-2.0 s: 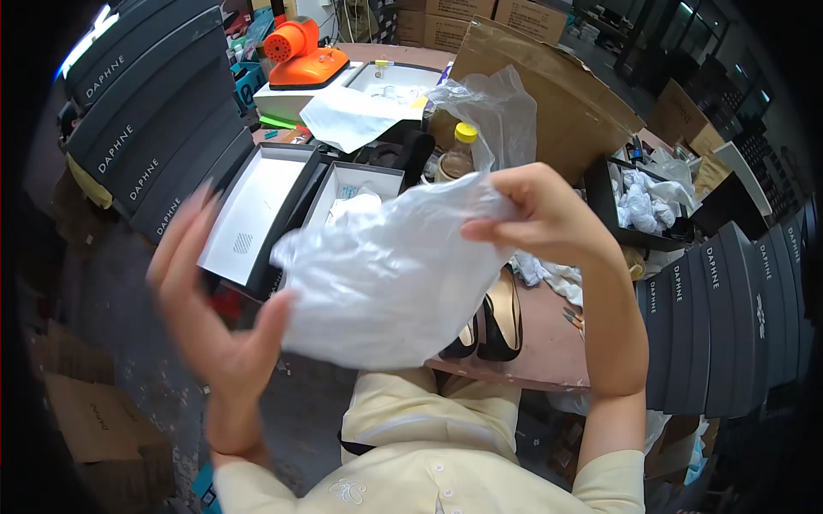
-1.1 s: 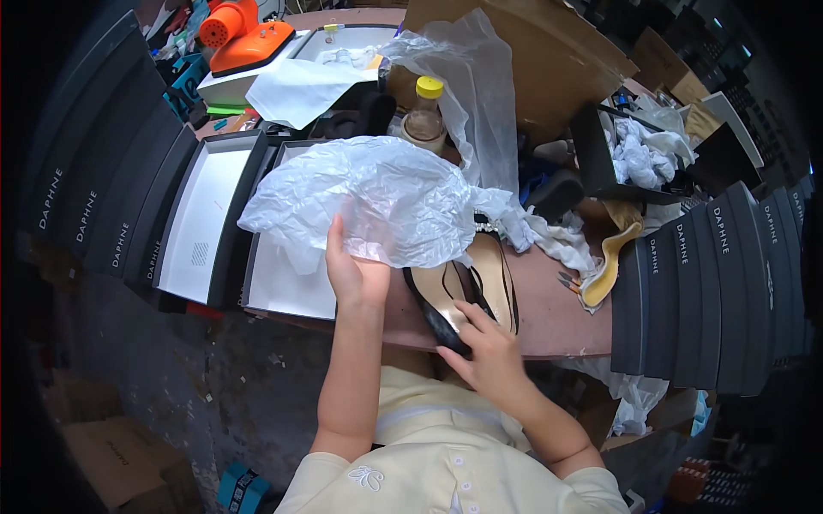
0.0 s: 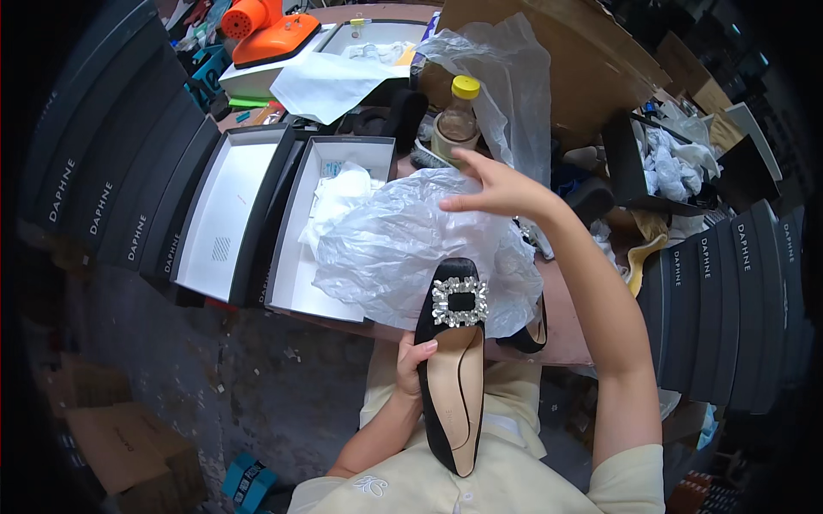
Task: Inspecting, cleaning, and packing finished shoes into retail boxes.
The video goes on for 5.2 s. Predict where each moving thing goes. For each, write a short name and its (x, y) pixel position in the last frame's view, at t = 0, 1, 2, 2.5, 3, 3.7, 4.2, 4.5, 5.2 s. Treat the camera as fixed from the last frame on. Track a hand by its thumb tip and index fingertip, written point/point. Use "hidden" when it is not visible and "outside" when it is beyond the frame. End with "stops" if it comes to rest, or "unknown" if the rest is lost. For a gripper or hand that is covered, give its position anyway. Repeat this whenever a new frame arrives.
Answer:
black heeled shoe with jeweled buckle: (453, 366) (469, 404) (478, 398) (482, 389) (473, 353) (466, 383) (459, 375) (459, 334) (411, 283)
translucent white wrapping sheet: (418, 247) (460, 299) (475, 285) (488, 279) (467, 313) (475, 299) (461, 300) (450, 261) (418, 210)
left hand: (431, 345)/(446, 306) (457, 364)/(453, 315) (485, 358)/(480, 328) (488, 350)/(488, 325) (464, 347)/(466, 321) (464, 332)/(448, 289) (452, 338)/(444, 291) (455, 332)/(429, 278) (491, 358)/(488, 322)
right hand: (446, 202)/(455, 159) (545, 365)/(530, 320) (507, 385)/(496, 356) (520, 322)/(505, 269) (422, 407)/(347, 359) (483, 355)/(468, 332) (478, 324)/(451, 275) (467, 265)/(451, 230) (552, 190)/(546, 158)

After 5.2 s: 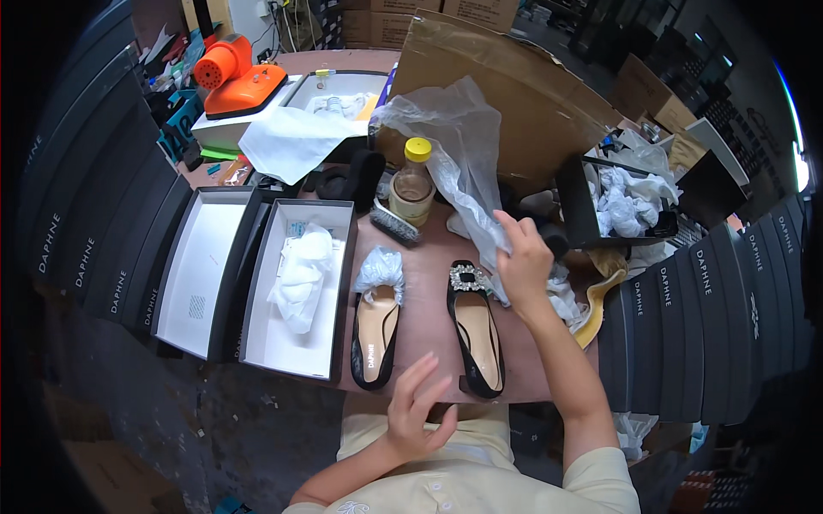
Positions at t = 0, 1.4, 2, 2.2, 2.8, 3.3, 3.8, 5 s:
black heeled shoe with jeweled buckle: (476, 328) (476, 328) (540, 407) (544, 421) (530, 411) (521, 410) (484, 407) (453, 423)
translucent white wrapping sheet: (457, 152) (498, 258) (442, 254) (453, 282) (451, 319) (451, 319) (451, 319) (460, 354)
left hand: (452, 405)/(444, 375) (426, 297)/(442, 275) (412, 283)/(418, 263) (429, 311)/(430, 292) (434, 358)/(449, 345) (445, 357)/(460, 352) (462, 358)/(459, 346) (450, 389)/(464, 377)
right hand: (507, 243)/(500, 213) (509, 340)/(522, 314) (587, 449)/(583, 405) (606, 461)/(594, 416) (594, 440)/(579, 401) (560, 439)/(571, 400) (483, 451)/(507, 414) (476, 420)/(470, 392)

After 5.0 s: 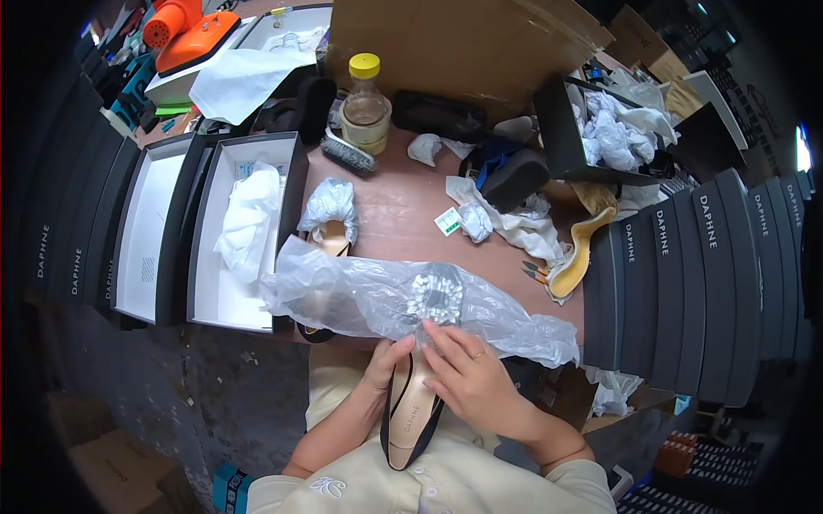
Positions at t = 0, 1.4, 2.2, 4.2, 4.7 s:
black heeled shoe with jeweled buckle: (418, 379) (437, 392) (448, 398) (451, 261) (455, 247)
translucent white wrapping sheet: (418, 299) (403, 309) (441, 326) (435, 200) (415, 194)
white fabric shoe bag: (249, 222) (249, 222) (249, 222) (249, 222) (248, 243)
left hand: (411, 340)/(429, 325) (447, 356)/(440, 324) (453, 353)/(455, 329) (395, 345)/(377, 301) (279, 321)/(245, 303)
right hand: (440, 378)/(431, 346) (463, 343)/(484, 293) (439, 342)/(417, 278) (461, 213)/(431, 185) (270, 242)/(252, 225)

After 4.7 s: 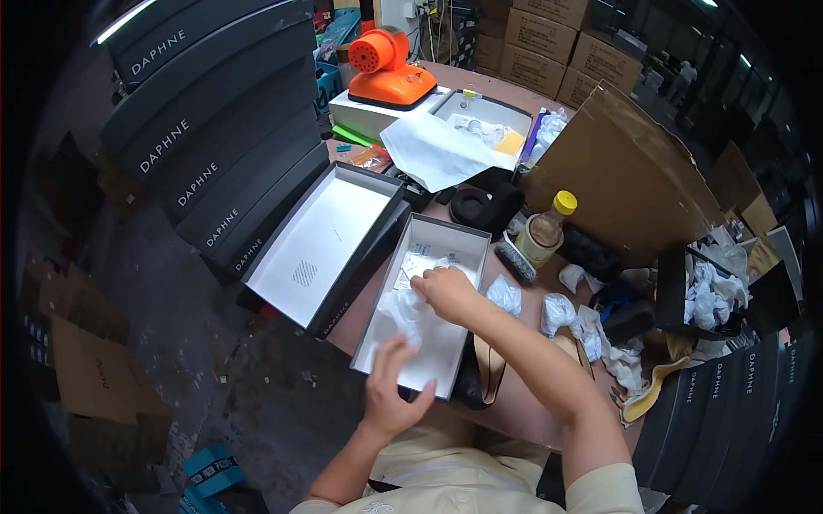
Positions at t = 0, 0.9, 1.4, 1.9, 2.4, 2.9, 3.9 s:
black heeled shoe with jeweled buckle: (489, 353) (489, 353) (489, 353) (489, 353) (489, 353) (489, 353) (568, 422)
translucent white wrapping sheet: (504, 297) (504, 297) (504, 297) (504, 297) (504, 297) (504, 297) (537, 338)
white fabric shoe bag: (409, 298) (525, 318) (497, 348) (452, 314) (424, 294) (448, 303) (543, 331)
left hand: (431, 375)/(413, 351) (452, 309)/(463, 305) (436, 331)/(471, 308) (361, 332)/(404, 293) (426, 334)/(427, 315) (411, 334)/(398, 290) (567, 332)/(567, 313)
right hand: (431, 306)/(420, 285) (619, 324)/(615, 322) (565, 354)/(571, 326) (727, 286)/(711, 288) (573, 284)/(599, 244) (515, 322)/(506, 302) (622, 452)/(590, 435)

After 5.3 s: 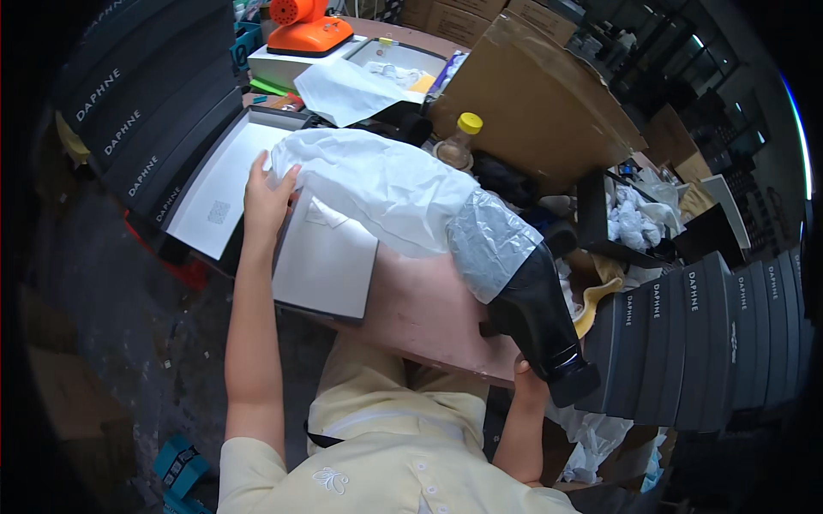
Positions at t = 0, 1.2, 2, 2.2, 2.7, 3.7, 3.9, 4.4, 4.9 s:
black heeled shoe with jeweled buckle: (527, 298) (477, 299) (484, 305) (482, 303) (482, 308) (509, 329) (501, 334) (477, 353) (467, 335)
translucent white wrapping sheet: (491, 242) (433, 253) (446, 257) (445, 255) (446, 257) (496, 269) (486, 277) (430, 281) hidden
white fabric shoe bag: (375, 186) (393, 199) (393, 199) (393, 199) (393, 199) (393, 199) (393, 199) (412, 219) (393, 231)
left hand: (291, 167)/(277, 160) (496, 327)/(472, 327) (488, 328)/(482, 308) (480, 313)/(481, 304) (480, 319)/(481, 308) (419, 270)/(420, 222) (391, 232)/(400, 203) (371, 230)/(390, 196) (405, 296)/(411, 285)
right hand: (530, 363)/(540, 328) (541, 369)/(521, 340) (513, 377)/(505, 351) (492, 383)/(501, 353) (483, 388)/(498, 357) (558, 388)/(534, 367) (556, 388)/(528, 381) (533, 395)/(518, 385) (506, 338)/(495, 341)

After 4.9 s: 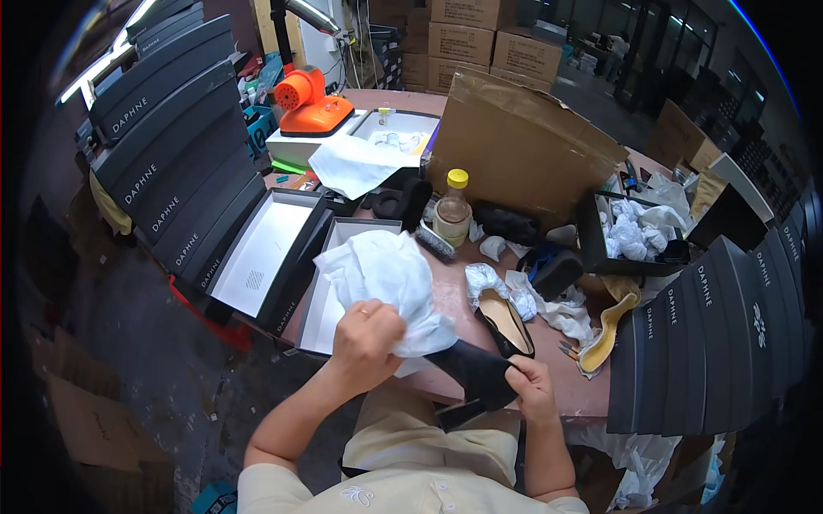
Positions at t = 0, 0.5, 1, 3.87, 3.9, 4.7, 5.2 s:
black heeled shoe with jeweled buckle: (460, 368) (423, 335) (423, 361) (519, 378) (526, 374) (515, 347) (508, 339)
white fabric shoe bag: (383, 285) (362, 270) (392, 285) (497, 362) (501, 357) (443, 280) (448, 292)
left hand: (402, 338)/(403, 328) (360, 320)/(364, 312) (396, 331)/(402, 324) (397, 317)/(416, 325) (393, 308)/(413, 313) (460, 317)/(444, 270) (461, 334)/(467, 313)
right hand: (504, 368)/(494, 372) (474, 338)/(452, 333) (444, 362)/(438, 354) (639, 366)/(599, 353) (644, 360)/(603, 350) (585, 349)/(575, 351) (583, 344)/(570, 347)

